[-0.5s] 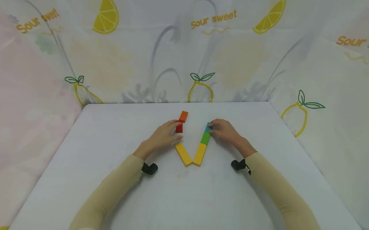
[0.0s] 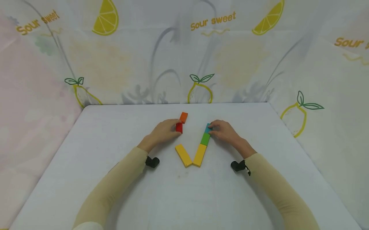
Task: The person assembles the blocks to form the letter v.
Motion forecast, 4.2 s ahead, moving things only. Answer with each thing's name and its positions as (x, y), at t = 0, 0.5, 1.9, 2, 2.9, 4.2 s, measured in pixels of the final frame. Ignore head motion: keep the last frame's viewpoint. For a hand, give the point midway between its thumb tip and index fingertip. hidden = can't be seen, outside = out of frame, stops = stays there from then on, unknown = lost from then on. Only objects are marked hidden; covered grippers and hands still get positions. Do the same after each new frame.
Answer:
red block: (179, 128) (179, 128) (175, 132) (175, 134) (173, 139) (175, 140)
left hand: (178, 128) (176, 130) (173, 136) (173, 138) (171, 141) (173, 142)

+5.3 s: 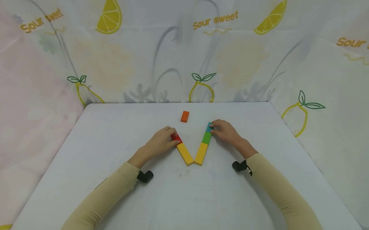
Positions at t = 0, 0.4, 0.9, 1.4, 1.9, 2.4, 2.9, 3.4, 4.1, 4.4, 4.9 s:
left hand: (175, 141) (175, 141) (175, 141) (174, 140) (173, 136) (175, 128) (177, 121) (179, 118) stops

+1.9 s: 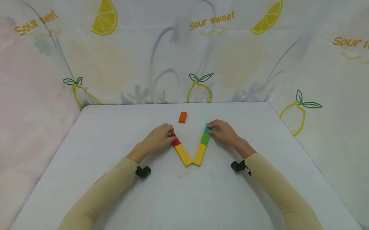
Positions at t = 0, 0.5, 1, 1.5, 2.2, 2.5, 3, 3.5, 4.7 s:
orange block: (183, 117) (183, 117) (183, 117) (183, 117) (184, 117) (184, 117) (184, 117) (183, 118) (174, 120)
left hand: (171, 137) (173, 129) (175, 122) (177, 119) (178, 120) (178, 120) (179, 120) (179, 121) (171, 124)

